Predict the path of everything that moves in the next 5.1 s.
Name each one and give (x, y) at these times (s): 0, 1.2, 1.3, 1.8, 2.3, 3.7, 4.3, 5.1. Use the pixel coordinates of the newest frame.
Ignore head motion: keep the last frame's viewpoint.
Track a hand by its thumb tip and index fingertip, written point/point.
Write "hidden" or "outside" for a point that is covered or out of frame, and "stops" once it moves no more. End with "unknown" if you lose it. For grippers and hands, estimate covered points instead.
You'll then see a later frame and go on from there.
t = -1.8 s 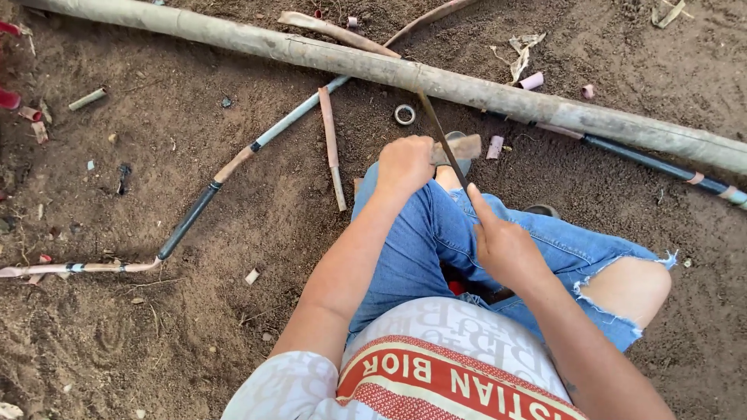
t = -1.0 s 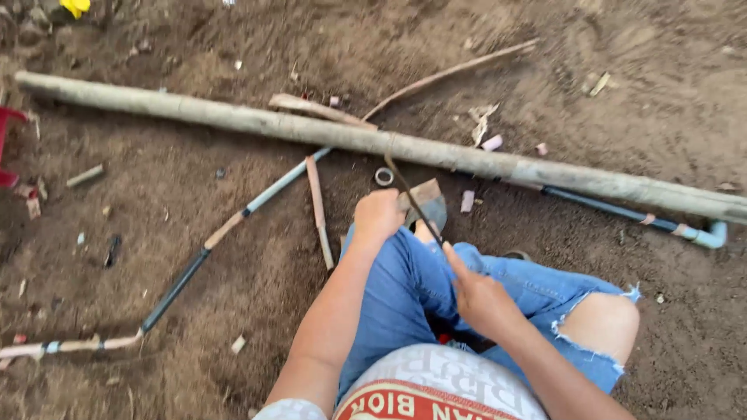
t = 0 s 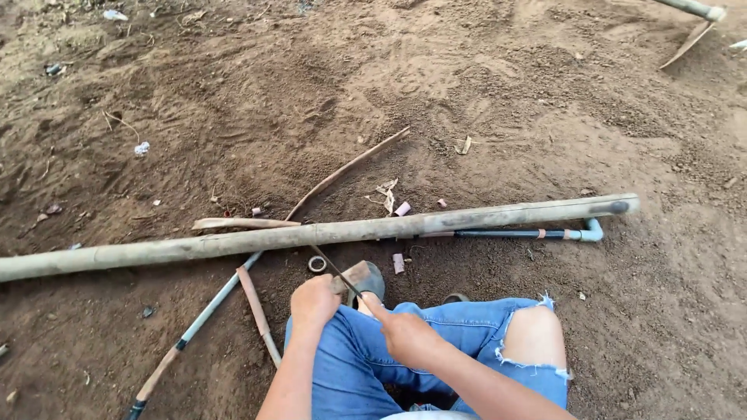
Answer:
right hand: (386, 332)/(370, 295) (389, 342)/(368, 303) (385, 336)/(367, 300) (385, 340)/(367, 303) (392, 348)/(371, 307) (389, 344)/(369, 306) (380, 334)/(365, 296) (392, 345)/(374, 302)

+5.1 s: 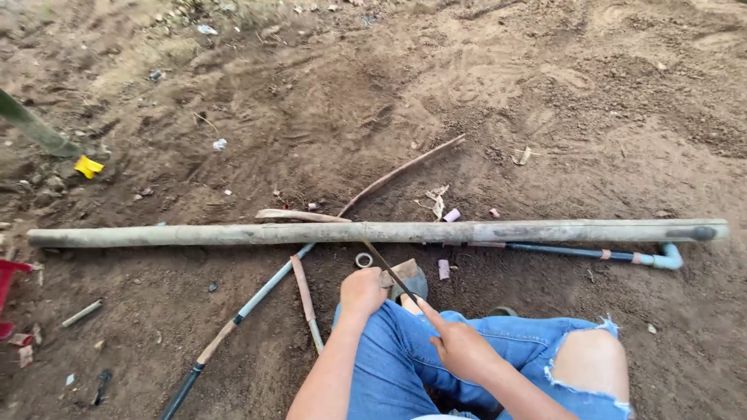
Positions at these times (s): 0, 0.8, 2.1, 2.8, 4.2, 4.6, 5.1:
hacksaw blade with black handle: (391, 273) (418, 261) (394, 261) (393, 262) (396, 266) (393, 257) (393, 261)
flat piece of wood: (399, 273) (425, 260) (397, 250) (399, 261) (397, 258) stops
left hand: (381, 289)/(377, 284) (400, 276)/(400, 270) (379, 269)/(376, 263) (382, 278)/(380, 275) stops
right hand: (436, 342)/(421, 298) (465, 352)/(455, 303) (438, 340)/(431, 297) (442, 334)/(429, 293) (446, 338)/(436, 297) (437, 328)/(425, 285) (441, 333)/(429, 289)

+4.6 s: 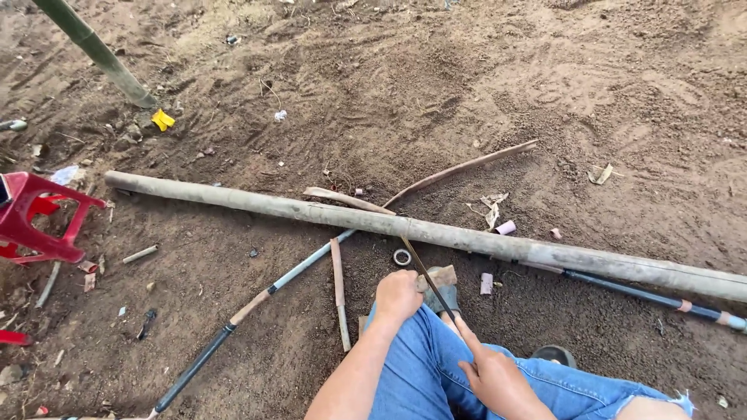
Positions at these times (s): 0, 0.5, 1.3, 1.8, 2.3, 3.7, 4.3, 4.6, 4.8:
hacksaw blade with black handle: (428, 278) (428, 281) (429, 280) (430, 285) (434, 299) (433, 285) (436, 284) (436, 282) (441, 276)
left hand: (416, 292)/(412, 288) (412, 290)/(409, 286) (417, 294)/(415, 290) (413, 288)/(410, 286) (409, 289)/(405, 286) (420, 288)/(414, 289) (421, 288)/(419, 287) (423, 295)/(422, 290) (426, 292)/(427, 284)
right hand: (465, 367)/(459, 315) (469, 373)/(463, 320) (467, 369)/(465, 319) (469, 381)/(464, 329) (474, 396)/(472, 343) (466, 375)/(464, 330) (469, 379)/(469, 328) (471, 373)/(470, 322) (478, 361)/(476, 314)

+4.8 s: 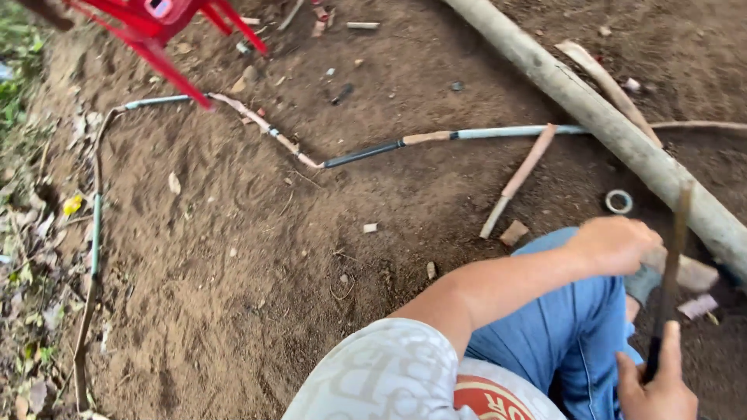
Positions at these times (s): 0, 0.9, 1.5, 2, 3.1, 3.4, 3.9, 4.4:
hacksaw blade with black handle: (672, 262) (653, 277) (653, 267) (681, 268) (667, 276) (669, 267) (657, 263) (653, 287)
flat piece of wood: (683, 271) (666, 279) (648, 274) (659, 271) (653, 269) (658, 268) (651, 266) (656, 279)
left hand: (634, 262)/(645, 257) (622, 264)/(622, 258) (612, 267)/(612, 256) (628, 263)/(617, 255) (615, 262)/(612, 256) (618, 264)/(618, 257) (615, 260)/(609, 254) (615, 270)/(614, 263)
right hand: (625, 362)/(676, 330) (592, 372)/(643, 337) (597, 361)/(650, 326) (614, 362)/(667, 325) (604, 389)/(656, 352) (599, 364)/(655, 329) (599, 371)/(652, 331) (593, 389)/(649, 352)

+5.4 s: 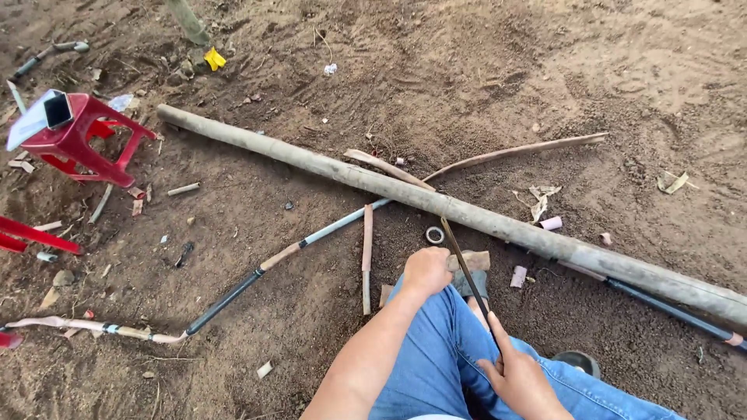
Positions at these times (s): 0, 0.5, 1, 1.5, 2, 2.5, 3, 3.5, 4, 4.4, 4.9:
hacksaw blade with black handle: (465, 270) (465, 270) (472, 275) (479, 275) (471, 276) (456, 258) (458, 260) (460, 258) (458, 261) (455, 264) (457, 269)
left hand: (445, 271)/(442, 265) (446, 266)/(442, 262) (451, 274)/(448, 270) (456, 277)/(457, 273) (453, 284)/(452, 277) (442, 270)/(436, 268) (443, 271)/(433, 270) (442, 273)/(434, 269) (438, 277)/(433, 274) (437, 272)/(434, 270) (440, 268)/(434, 270)
right hand: (485, 366)/(495, 315) (481, 366)/(493, 315) (492, 373)/(502, 321) (501, 372)/(514, 318) (487, 366)/(496, 318) (469, 354)/(478, 307) (470, 346)/(479, 298) (471, 345)/(479, 298) (468, 348)/(475, 298) (471, 359)/(480, 310) (476, 368)/(485, 319)

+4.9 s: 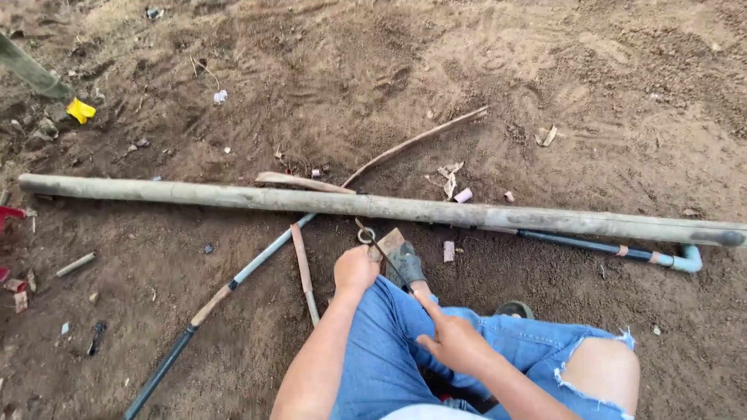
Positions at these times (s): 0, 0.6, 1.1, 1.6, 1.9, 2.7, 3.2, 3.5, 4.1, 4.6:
hacksaw blade with black handle: (384, 255) (392, 265) (407, 251) (389, 253) (387, 249) (387, 245) (392, 253) (380, 233) (386, 246) (397, 237)
flat piece of wood: (386, 244) (389, 251) (394, 250) (397, 252) (399, 253) (396, 249) (395, 248) (398, 251) (393, 244) (393, 242)
left hand: (372, 259)/(368, 263) (379, 262)/(372, 264) (378, 265)/(373, 261) (382, 268)/(374, 265) (381, 267)/(375, 263) (377, 263)/(371, 261) (378, 264)/(371, 260) (377, 267)/(372, 262) (379, 260)/(370, 258) (391, 259)/(375, 253)
right hand: (423, 341)/(421, 294) (440, 338)/(430, 303) (455, 326)/(444, 292) (435, 317)/(422, 286) (428, 315)/(416, 281) (433, 314)/(420, 284) (442, 326)/(427, 292) (421, 293)/(411, 266) (429, 316)/(417, 280) (435, 315)/(427, 279)

